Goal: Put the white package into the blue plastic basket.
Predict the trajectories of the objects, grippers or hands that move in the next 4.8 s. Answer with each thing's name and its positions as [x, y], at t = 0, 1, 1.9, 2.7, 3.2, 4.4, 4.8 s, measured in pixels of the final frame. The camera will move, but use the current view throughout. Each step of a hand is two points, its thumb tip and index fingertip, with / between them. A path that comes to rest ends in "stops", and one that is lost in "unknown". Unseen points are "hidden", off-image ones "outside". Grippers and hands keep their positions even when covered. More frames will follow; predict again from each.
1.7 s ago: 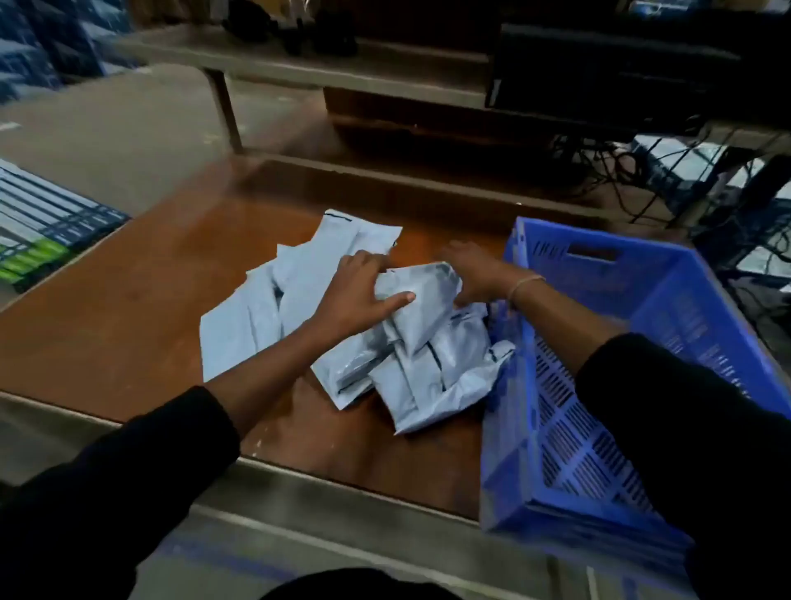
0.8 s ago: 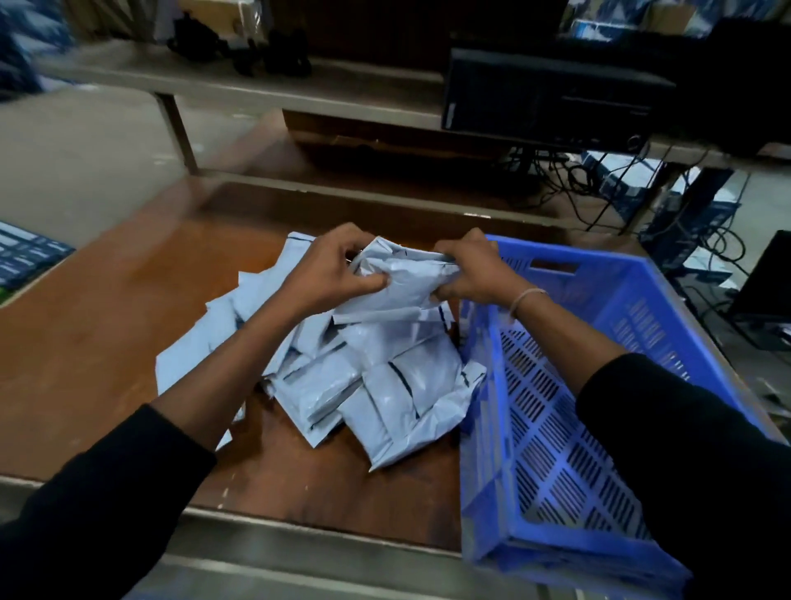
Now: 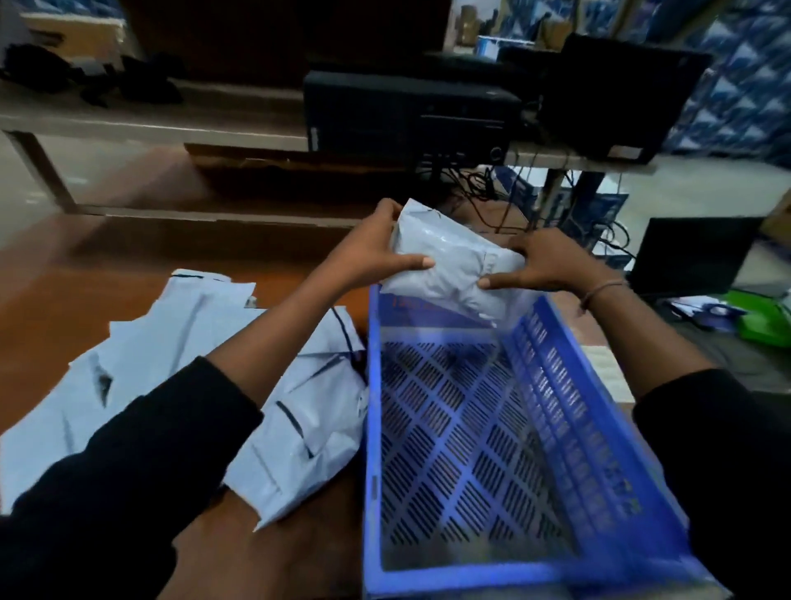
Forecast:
bunch of white packages: [452, 265] [448, 347] [435, 352] stops
flat white package: [324, 334] [324, 334] [324, 334] [281, 322] [189, 308] [318, 257] [383, 241]
small white package: [304, 366] [304, 366] [304, 366] [304, 366] [291, 362] [454, 304] [442, 330]
left hand: [435, 265]/[406, 221] [431, 367]/[421, 330] [370, 293]/[376, 286] [273, 319]/[281, 315] [193, 294]/[201, 285] [305, 264]/[318, 254] [346, 255]/[357, 250]
right hand: [478, 285]/[501, 273] [473, 379]/[463, 331] [447, 296]/[438, 289] [343, 310]/[337, 306] [312, 376]/[291, 345] [479, 303]/[475, 291] [464, 343]/[449, 331]

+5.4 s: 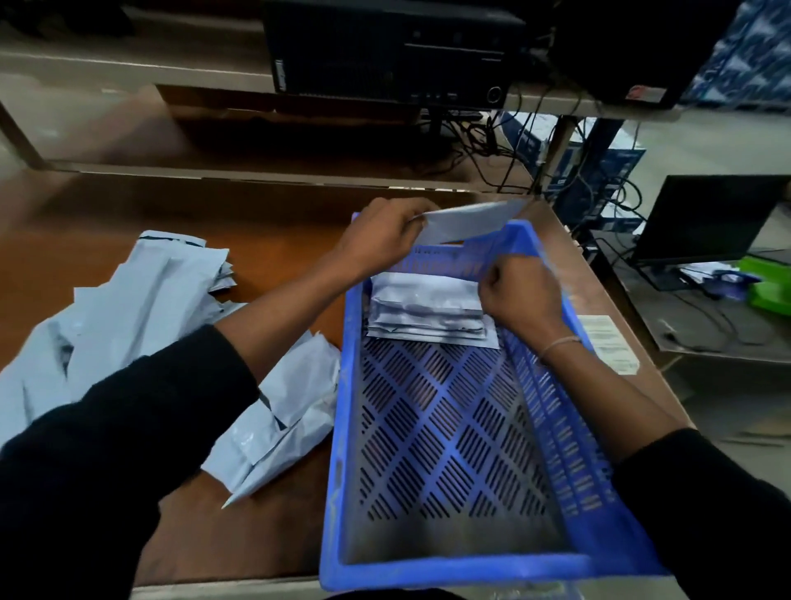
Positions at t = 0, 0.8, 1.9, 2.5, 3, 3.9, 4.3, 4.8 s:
flat white package: [460, 223] [429, 286] [424, 298] stops
puffy white package: [294, 381] hidden [266, 404] [268, 375] [185, 301] [170, 282] [207, 249] [288, 198]
long white package: [221, 383] [221, 383] [221, 383] [221, 383] [221, 383] [244, 328] [322, 259] [428, 269]
left hand: [419, 220]/[436, 212] [397, 288]/[421, 276] [205, 346]/[214, 336] [226, 416]/[251, 354] [138, 301]/[146, 299] [141, 307]/[150, 273] [190, 272]/[191, 250] [286, 228]/[272, 203]
right hand: [491, 279]/[497, 285] [478, 310]/[468, 290] [296, 413]/[279, 371] [297, 356]/[284, 349] [270, 276]/[286, 277] [282, 282]/[279, 277] [384, 227]/[376, 215] [499, 249]/[485, 259]

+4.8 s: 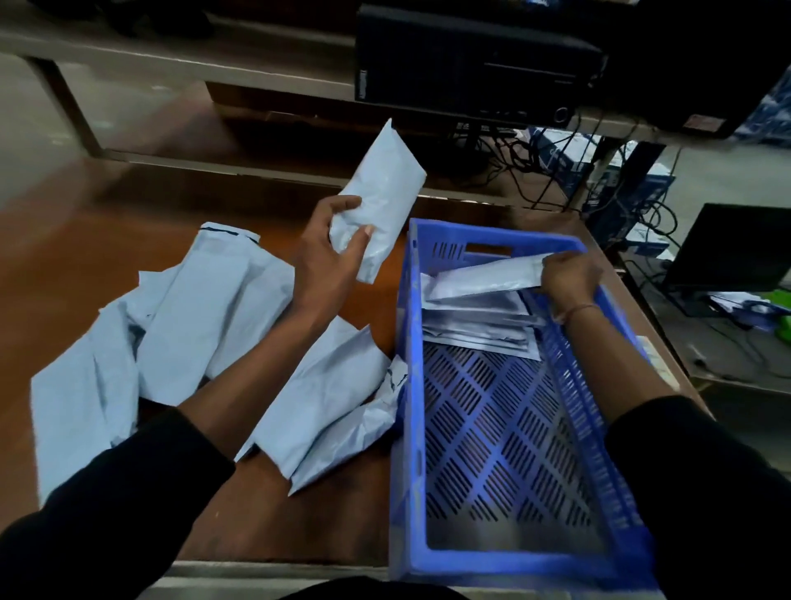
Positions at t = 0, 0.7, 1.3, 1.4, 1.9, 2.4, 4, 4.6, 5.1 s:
puffy white package: [378, 200] [481, 232] [484, 270] [485, 274] [488, 276] stops
long white package: [486, 277] [484, 297] stops
flat white package: [324, 400] [324, 400] [324, 400] [324, 400] [324, 400] [324, 400] [257, 311] [372, 251] [438, 255]
white package: [267, 361] [267, 361] [267, 361] [267, 361] [267, 361] [267, 361] [306, 338] [507, 282] [471, 366]
left hand: [369, 228]/[357, 204] [459, 242]/[467, 193] [450, 253]/[473, 250] [446, 260]/[464, 262] [470, 273]/[472, 254] [306, 303]/[311, 297] [236, 303]/[231, 292] [359, 256]/[353, 254] [437, 260]/[420, 255]
right hand: [556, 263]/[542, 271] [541, 277]/[552, 256] [529, 292]/[527, 274] [520, 293]/[520, 279] [533, 278]/[516, 263] [360, 316]/[351, 313] [337, 307]/[339, 298] [585, 252]/[585, 252] [525, 366]/[547, 341]

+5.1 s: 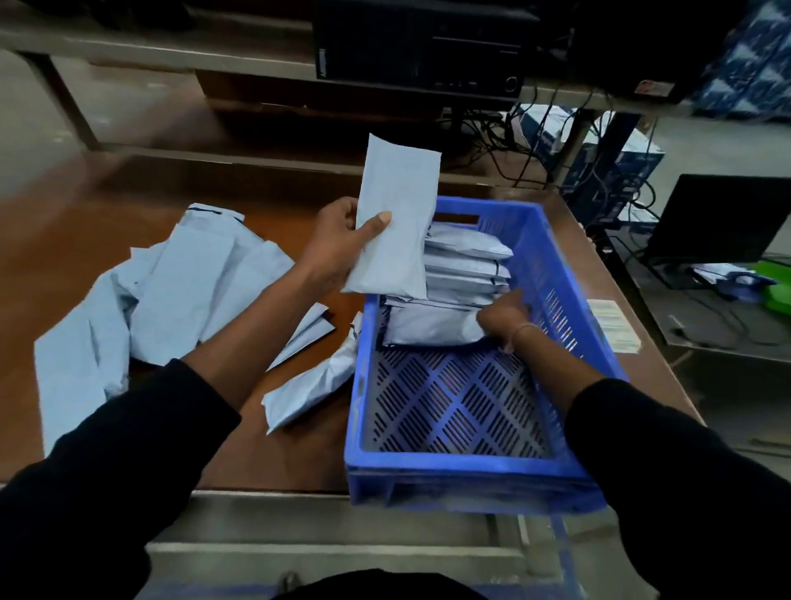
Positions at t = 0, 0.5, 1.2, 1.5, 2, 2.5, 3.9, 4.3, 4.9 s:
flat white package: [395, 218] [457, 253] [457, 319] [462, 320] [444, 324] stops
white package: [435, 324] [441, 332] [445, 346] stops
crumpled white package: [313, 381] [313, 381] [313, 381] [313, 381] [313, 381] [345, 352] [195, 261] [295, 221] [393, 217]
flat white package: [180, 293] [180, 293] [180, 293] [180, 293] [180, 293] [180, 293] [294, 250] [419, 185] [444, 308]
left hand: [387, 217]/[376, 216] [450, 252]/[440, 237] [440, 316]/[446, 292] [432, 354]/[450, 315] [352, 253]/[351, 242] [345, 410]/[331, 358] [198, 259]/[174, 230] [290, 216]/[288, 194] [396, 215]/[390, 183]
right hand: [483, 322]/[507, 300] [489, 359]/[485, 336] [505, 373]/[470, 325] [514, 369]/[471, 325] [421, 263]/[419, 268] [339, 292]/[326, 298] [306, 221]/[311, 216] [459, 157]/[463, 149] [492, 303]/[497, 305]

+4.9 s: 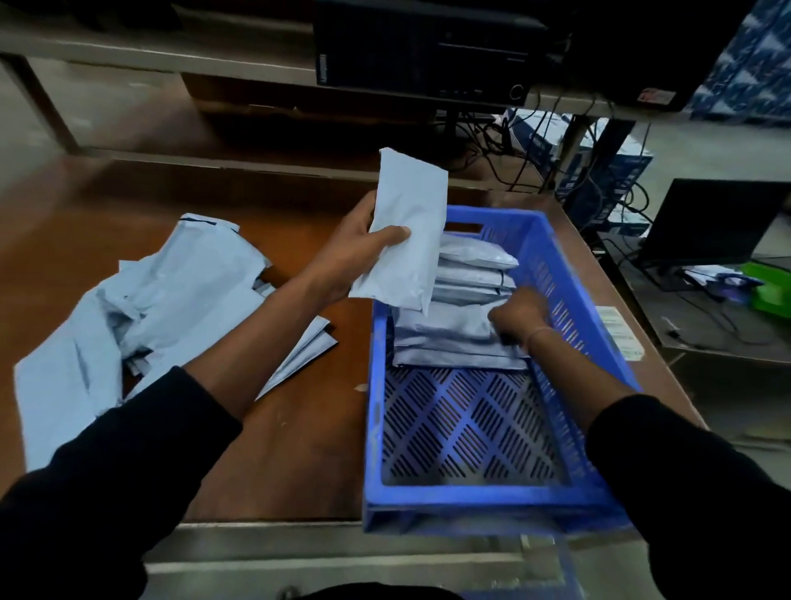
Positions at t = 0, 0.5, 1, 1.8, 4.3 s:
crumpled white package: [403, 231] [475, 233] [480, 308] [464, 317] hidden
flat white package: [216, 324] [216, 324] [216, 324] [216, 324] [176, 297]
flat white package: [297, 346] hidden hidden hidden [312, 319]
left hand: [406, 229]/[398, 196] [459, 252]/[475, 209] [452, 302]/[463, 294] [438, 321]/[440, 298] [173, 271]/[172, 258]
right hand: [501, 316]/[506, 318] [496, 355]/[473, 313] [519, 323]/[523, 294] [502, 345]/[499, 316] [325, 261]/[323, 258]

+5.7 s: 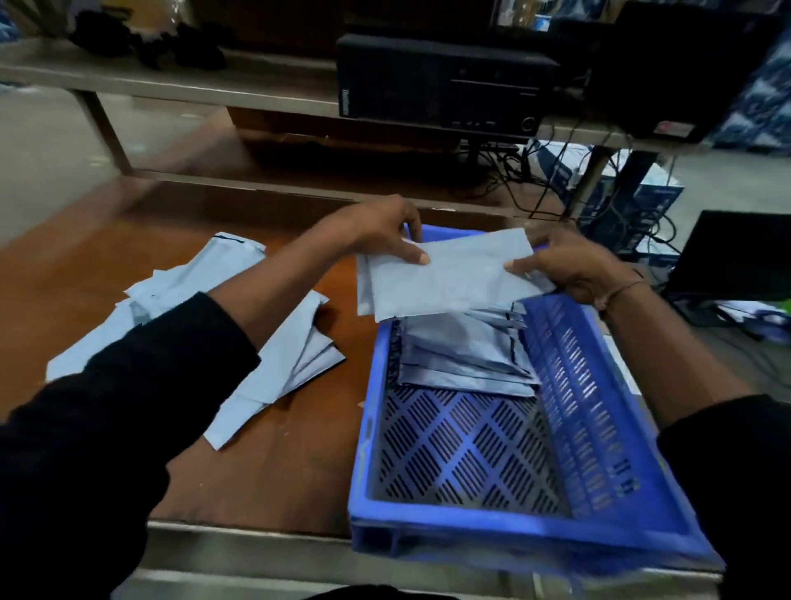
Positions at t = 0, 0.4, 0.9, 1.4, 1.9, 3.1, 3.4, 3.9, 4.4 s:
flat white package: [447, 275] [461, 326] [472, 320] [450, 315] stops
flat white package: [452, 280] [464, 334] [472, 329] [457, 335] hidden hidden hidden hidden hidden
flat white package: [282, 349] [282, 349] [282, 349] [282, 349] [264, 339] [198, 314] [201, 302] [236, 298] [281, 274]
flat white package: [316, 364] [316, 364] [316, 364] [316, 364] [316, 364] [299, 371] [283, 376] [259, 309] [290, 280]
left hand: [430, 259]/[418, 243] [441, 285]/[442, 261] [445, 330]/[450, 313] [418, 289]/[427, 270] [254, 328]/[251, 315] [195, 299]/[184, 280] [194, 291]/[189, 270] [226, 265]/[248, 275] [273, 281]/[286, 249]
right hand: [505, 269]/[511, 262] [518, 332]/[538, 305] [504, 331]/[496, 320] [472, 293]/[459, 283] [290, 308]/[314, 293] [277, 350]/[304, 339] [296, 330]/[311, 320] [295, 270]/[299, 260] [325, 244]/[345, 222]

